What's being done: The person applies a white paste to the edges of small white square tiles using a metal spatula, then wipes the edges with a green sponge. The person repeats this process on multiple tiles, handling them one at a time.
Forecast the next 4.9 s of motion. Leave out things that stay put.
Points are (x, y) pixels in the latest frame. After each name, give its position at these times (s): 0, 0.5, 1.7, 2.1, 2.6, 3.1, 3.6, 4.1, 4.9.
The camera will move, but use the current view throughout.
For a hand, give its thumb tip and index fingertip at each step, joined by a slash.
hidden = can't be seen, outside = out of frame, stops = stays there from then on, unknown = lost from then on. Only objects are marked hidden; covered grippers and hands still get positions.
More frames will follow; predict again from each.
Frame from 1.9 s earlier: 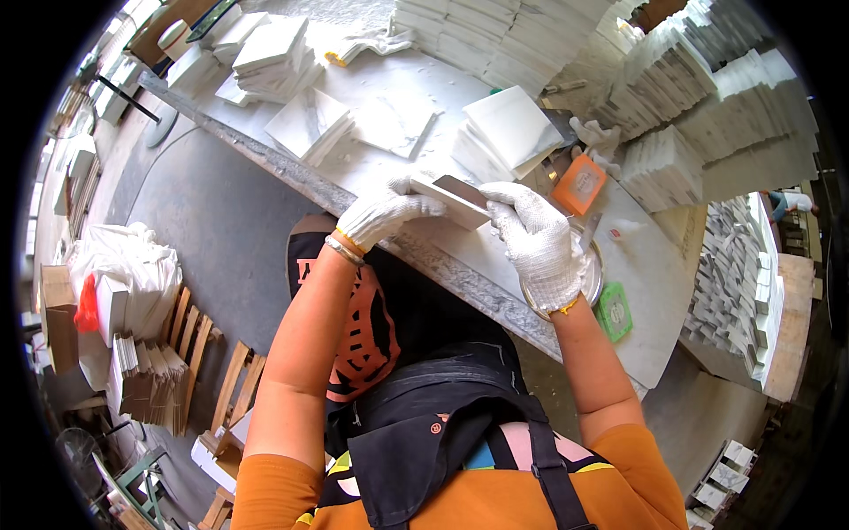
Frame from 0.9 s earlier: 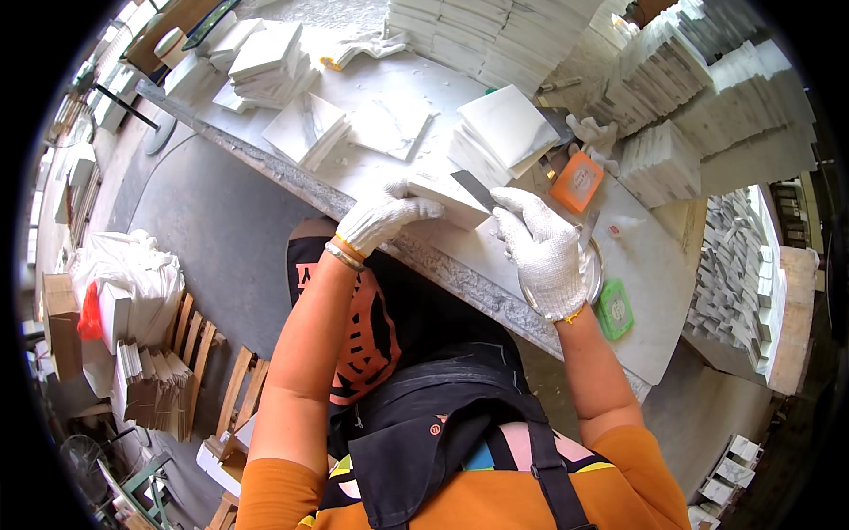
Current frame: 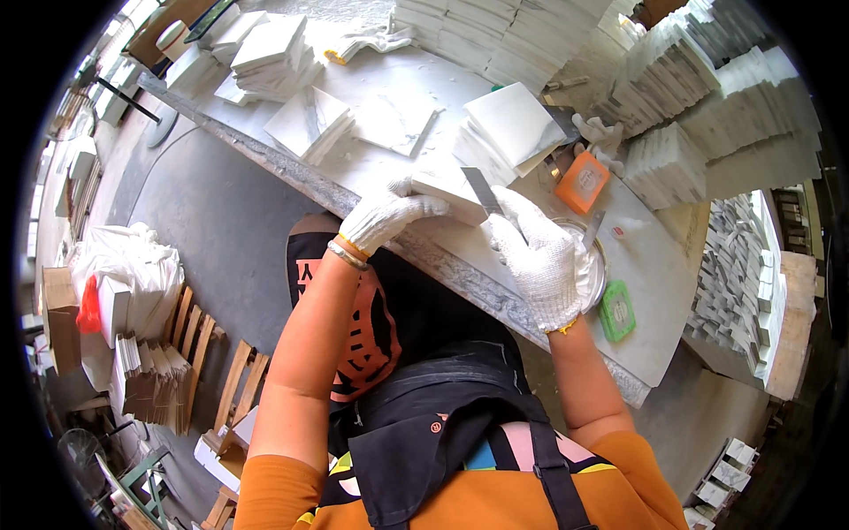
flat metal spatula blade: (482, 191) (484, 189) (489, 188) (487, 186) (486, 189) (489, 188) (482, 187) (518, 196) (542, 202)
right hand: (496, 225)/(498, 197) (494, 225)/(498, 197) (505, 216)/(508, 183) (502, 218)/(504, 189) (500, 220)/(500, 193) (499, 222)/(499, 193) (495, 220)/(494, 192) (527, 218)/(525, 190) (556, 235)/(557, 208)

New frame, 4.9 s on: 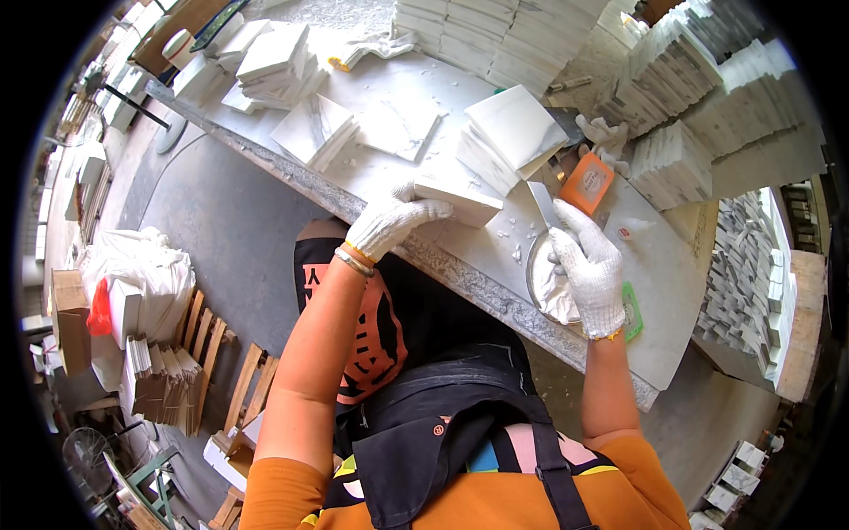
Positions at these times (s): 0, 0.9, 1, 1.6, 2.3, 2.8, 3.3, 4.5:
white square marble tile: (460, 204) (460, 203) (452, 198) (455, 200) (458, 272) (463, 310) (452, 325) (437, 362)
flat metal spatula blade: (544, 204) (577, 275) (582, 285) stops
left hand: (447, 211)/(449, 193) (443, 210)/(445, 191) (442, 210)/(444, 193) (446, 207)/(448, 186) (435, 251)/(441, 235) (440, 293)/(450, 268) (435, 307)/(452, 287) (430, 329)/(458, 323)
right hand: (559, 237)/(560, 210) (521, 232)/(538, 195) (476, 213)/(485, 180) (501, 205)/(501, 177) (542, 255)/(532, 229) (523, 266)/(531, 224) (544, 297)/(534, 272) (471, 356)/(466, 332)

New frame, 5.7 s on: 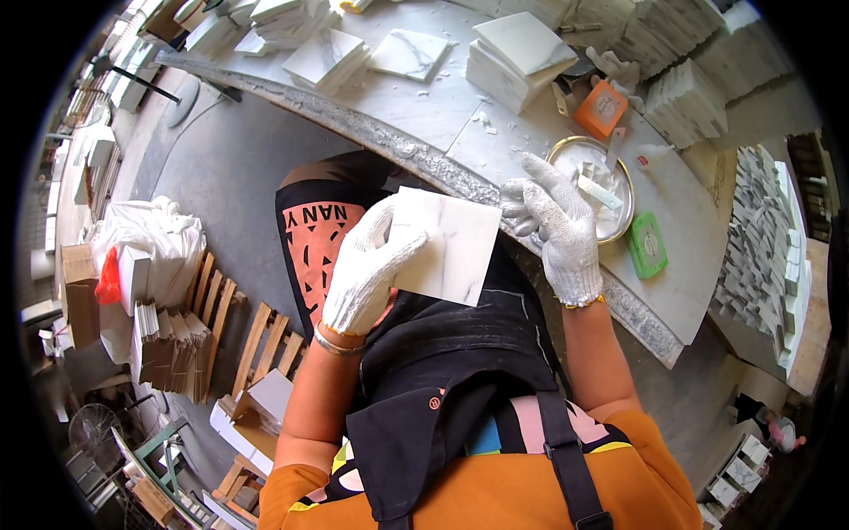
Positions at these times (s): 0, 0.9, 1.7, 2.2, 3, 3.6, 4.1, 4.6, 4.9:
white square marble tile: (443, 245) (453, 217) (415, 199) (449, 226) (409, 201) (428, 211) (446, 173) (435, 193) (433, 203)
green sponge block: (646, 245) (646, 245) (646, 245) (658, 243) (485, 221) (509, 179) (534, 236) (535, 210) (511, 236)
left hand: (420, 235)/(418, 202) (387, 230)/(420, 193) (387, 204)/(394, 188) (429, 222)/(440, 202) (397, 208)/(401, 191) (402, 201)/(408, 179) (442, 198)/(450, 169) (424, 219)/(437, 194) (421, 222)/(431, 201)
right hand: (529, 188)/(523, 165) (494, 216)/(492, 186) (607, 252)/(621, 233) (645, 252)/(674, 228) (470, 257)/(501, 177) (485, 220)/(529, 143) (511, 268)/(571, 186) (512, 248)/(566, 168) (494, 272)/(538, 183)

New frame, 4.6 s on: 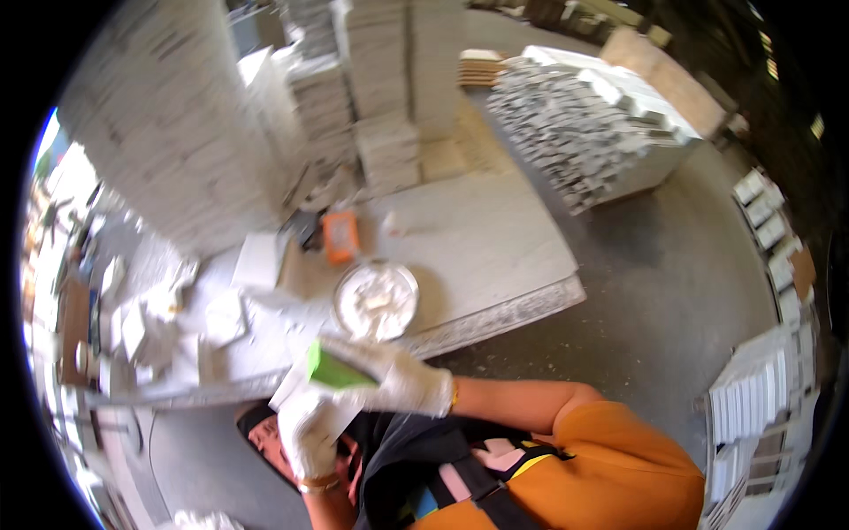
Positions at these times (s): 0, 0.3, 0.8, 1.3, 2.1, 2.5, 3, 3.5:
white square marble tile: (309, 394) (309, 403) (342, 400) (323, 405) (313, 398) (306, 403) (317, 401) (297, 397)
green sponge block: (337, 368) (344, 390) (330, 342) (334, 362) (341, 359) (341, 367) (334, 358) (334, 355)
left hand: (318, 412)/(311, 393) (313, 419)/(308, 402) (337, 417)/(331, 398) (326, 417)/(323, 400) (308, 404)/(309, 380) (305, 407)/(306, 386) (317, 405)/(316, 384) (283, 408)/(288, 386)
right hand: (344, 399)/(325, 333) (352, 417)/(326, 352) (335, 377)/(323, 321) (345, 396)/(324, 337) (351, 393)/(330, 330) (353, 398)/(328, 337) (343, 384)/(322, 326) (346, 385)/(327, 323)

